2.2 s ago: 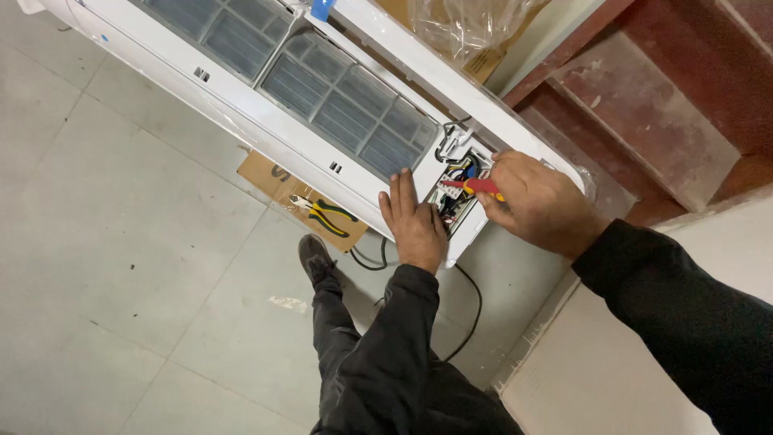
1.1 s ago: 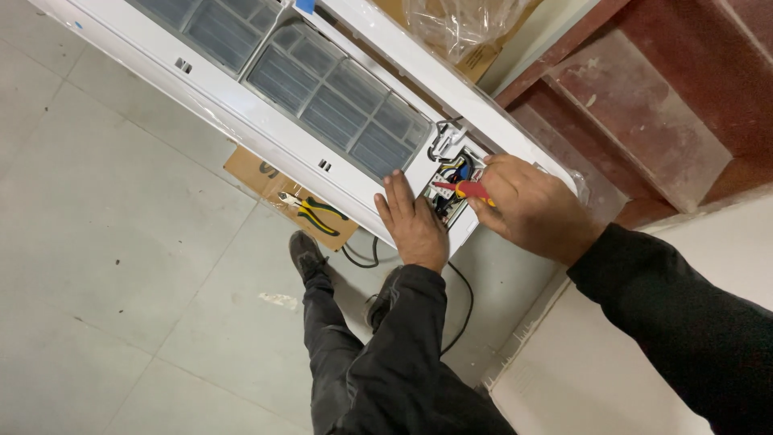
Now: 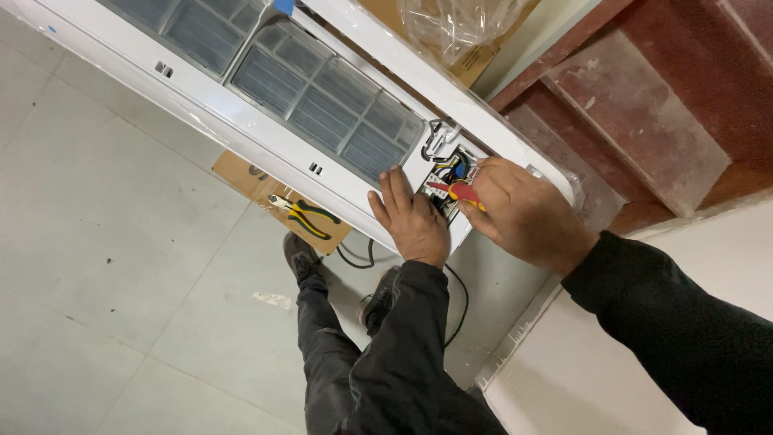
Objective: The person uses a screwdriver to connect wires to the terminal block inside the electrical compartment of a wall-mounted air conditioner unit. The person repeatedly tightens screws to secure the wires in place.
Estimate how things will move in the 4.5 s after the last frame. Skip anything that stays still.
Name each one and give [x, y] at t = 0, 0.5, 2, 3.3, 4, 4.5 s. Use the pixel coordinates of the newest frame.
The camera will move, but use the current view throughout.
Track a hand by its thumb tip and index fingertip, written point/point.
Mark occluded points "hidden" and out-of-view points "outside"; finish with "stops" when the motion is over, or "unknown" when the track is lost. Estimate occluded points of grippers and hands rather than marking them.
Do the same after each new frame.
red and yellow screwdriver: [461, 192] [466, 194] [476, 248] [486, 249] [474, 307] [490, 317]
white air conditioner front panel: [356, 31] [345, 26] [274, 26] [292, 31] [311, 37] [311, 37]
bunch of coloured wire ends: [441, 208] [441, 208] [441, 208] [441, 208] [447, 226] [444, 230]
left hand: [429, 201]/[425, 199] [428, 200]/[423, 197] [437, 198]/[428, 177] [437, 215]/[434, 204] [442, 247]/[445, 238] [432, 246]/[435, 242]
right hand: [464, 210]/[479, 186] [469, 208]/[489, 191] [516, 165]/[497, 166] [513, 196]/[515, 181] [450, 249]/[456, 229] [465, 258]/[473, 243]

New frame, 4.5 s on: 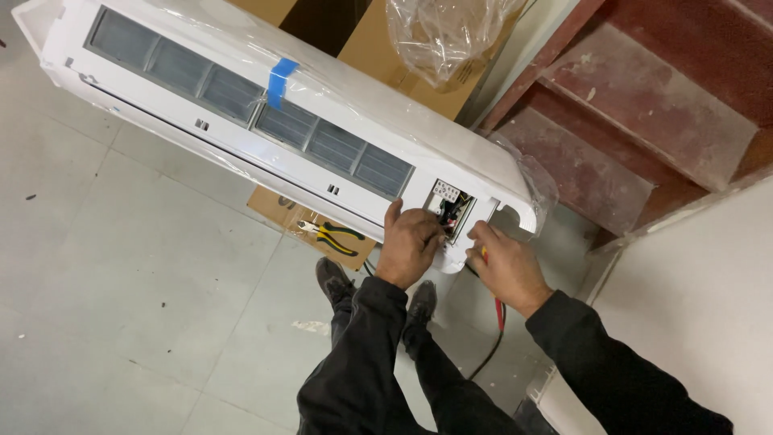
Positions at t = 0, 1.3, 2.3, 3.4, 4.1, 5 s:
red and yellow screwdriver: [498, 302] hidden [481, 257] [492, 235] [496, 236] [487, 233]
bunch of coloured wire ends: [448, 224] [447, 222] [446, 217] [445, 202] stops
left hand: [438, 239]/[440, 236] [439, 236]/[443, 232] [431, 217]/[430, 216] [419, 202]/[418, 207] [420, 200]/[419, 200] [417, 198]/[417, 197]
right hand: [469, 248]/[476, 233] [454, 242]/[455, 230] [454, 212]/[462, 207] [449, 194]/[458, 175] [478, 201]/[459, 185] [445, 200]/[455, 180]

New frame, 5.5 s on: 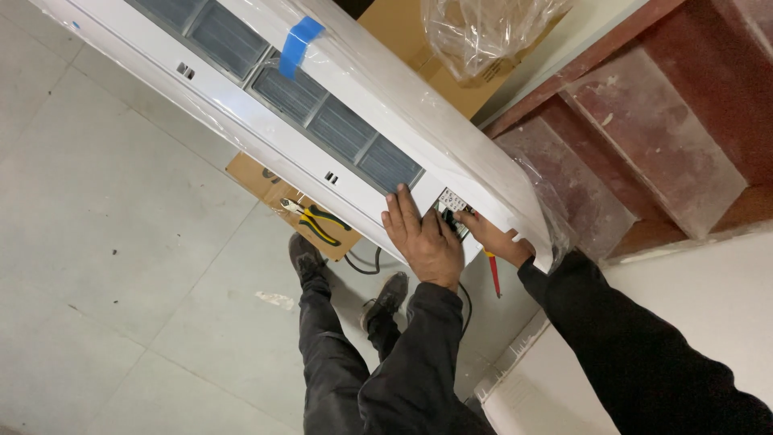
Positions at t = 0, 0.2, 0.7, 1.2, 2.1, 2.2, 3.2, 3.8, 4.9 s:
red and yellow screwdriver: [492, 261] [492, 262] [486, 264] [482, 259] [485, 251] [485, 253] [480, 304] [470, 290] [465, 349]
white air conditioner front panel: [336, 40] [336, 40] [336, 40] [336, 40] [342, 12] [339, 15] [361, 71] stops
bunch of coloured wire ends: [452, 220] [452, 218] [448, 219] [447, 216] [450, 234] [450, 234] [452, 236] [456, 235] [456, 243]
left hand: [438, 218]/[436, 211] [439, 215]/[438, 209] [442, 216]/[439, 217] [438, 211]/[437, 210] [436, 225]/[430, 217] [435, 237]/[429, 226] [442, 255]/[446, 243] [449, 249]/[450, 238] [446, 238]/[445, 234]
right hand: [455, 216]/[456, 204] [454, 222]/[460, 209] [455, 215]/[452, 195] [453, 214]/[452, 200] [473, 202]/[490, 193] [472, 206]/[490, 193] [487, 254]/[496, 235] [462, 248]/[465, 236] [477, 303]/[481, 305]

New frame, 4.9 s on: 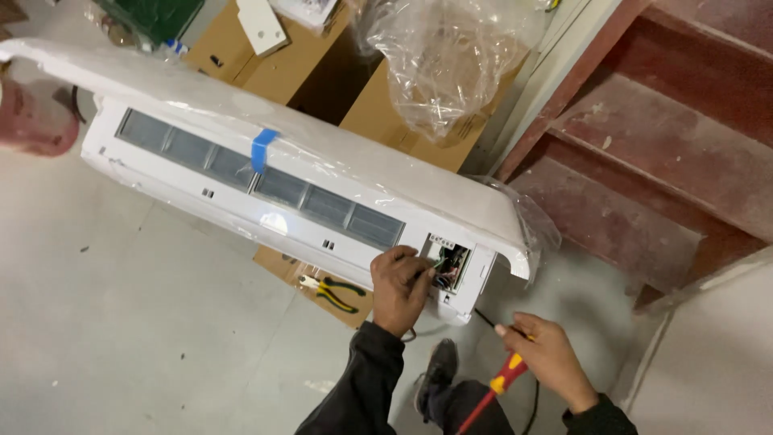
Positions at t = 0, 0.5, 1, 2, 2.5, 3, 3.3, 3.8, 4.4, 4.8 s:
bunch of coloured wire ends: [442, 272] [443, 253] [462, 264] [455, 299] [454, 291] [455, 286] [461, 278] [459, 270] stops
left hand: [431, 269]/[429, 266] [431, 243]/[426, 201] [451, 256]/[459, 202] [431, 269]/[445, 256] [428, 265]/[433, 253] [428, 264]/[433, 250] [427, 264]/[432, 247] [427, 262]/[433, 247] [427, 264]/[432, 249] [426, 269]/[431, 253]
right hand: [502, 328]/[512, 329] [483, 333]/[485, 341] [488, 331]/[491, 333] [446, 295]/[466, 289] [445, 286]/[457, 293] [454, 280]/[459, 288] [452, 277]/[471, 268] [456, 272]/[468, 267] [454, 270]/[454, 283] [453, 269]/[453, 276]

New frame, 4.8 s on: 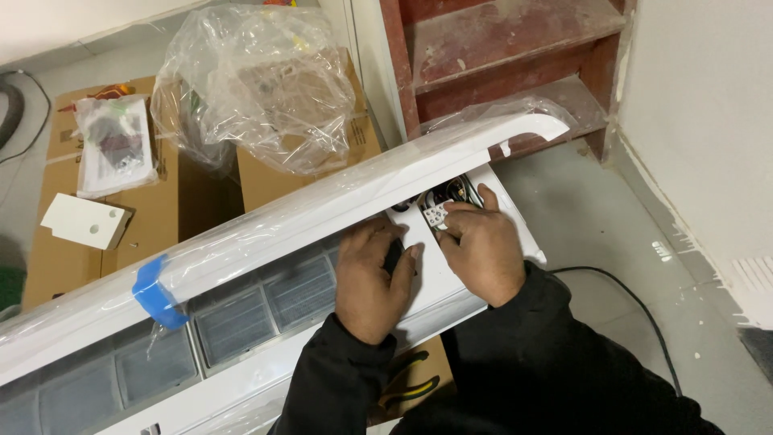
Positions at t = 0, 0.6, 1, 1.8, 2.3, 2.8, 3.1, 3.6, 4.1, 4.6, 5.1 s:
red and yellow screwdriver: hidden hidden [529, 297] [510, 309] [520, 291] [601, 270] [501, 261] [491, 248] [501, 250] [491, 248] [482, 257]
white air conditioner front panel: [196, 256] [196, 256] [196, 256] [196, 256] [196, 256] [196, 256] [196, 256] [215, 283] [196, 252] stops
bunch of coloured wire ends: [447, 234] [446, 251] [453, 253] [448, 261] [452, 256] [481, 273] [473, 279] stops
left hand: [416, 252]/[403, 233] [473, 313]/[464, 267] [484, 311]/[461, 264] [486, 313]/[446, 271] [490, 307]/[453, 265] [518, 329]/[486, 283] [511, 333]/[480, 289] stops
right hand: [441, 235]/[449, 239] [443, 233]/[449, 232] [439, 236]/[453, 236] [526, 312]/[518, 297] [526, 294]/[527, 282] [707, 253]/[721, 224] [531, 258]/[539, 245] [511, 246]/[531, 224] [512, 236]/[511, 211] [501, 239]/[503, 210] [509, 270]/[477, 229]

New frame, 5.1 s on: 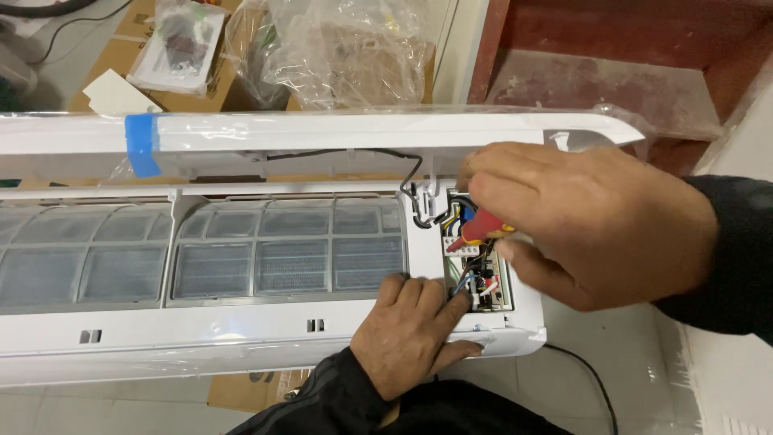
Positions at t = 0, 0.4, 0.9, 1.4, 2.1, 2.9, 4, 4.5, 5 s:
red and yellow screwdriver: [482, 225] [487, 207] [477, 221] [484, 212] [478, 217] [483, 218] [487, 224] [482, 227] [470, 230]
white air conditioner front panel: [199, 130] [197, 120] [197, 133] [197, 125] [193, 136] [187, 149] stops
right hand: [505, 255]/[489, 193] [483, 256]/[493, 187] [485, 234]/[472, 213] [481, 237]/[500, 195] [479, 243]/[472, 203] [485, 247]/[462, 206] [496, 247]/[467, 206] [482, 257]/[463, 214] [468, 256]/[462, 218]

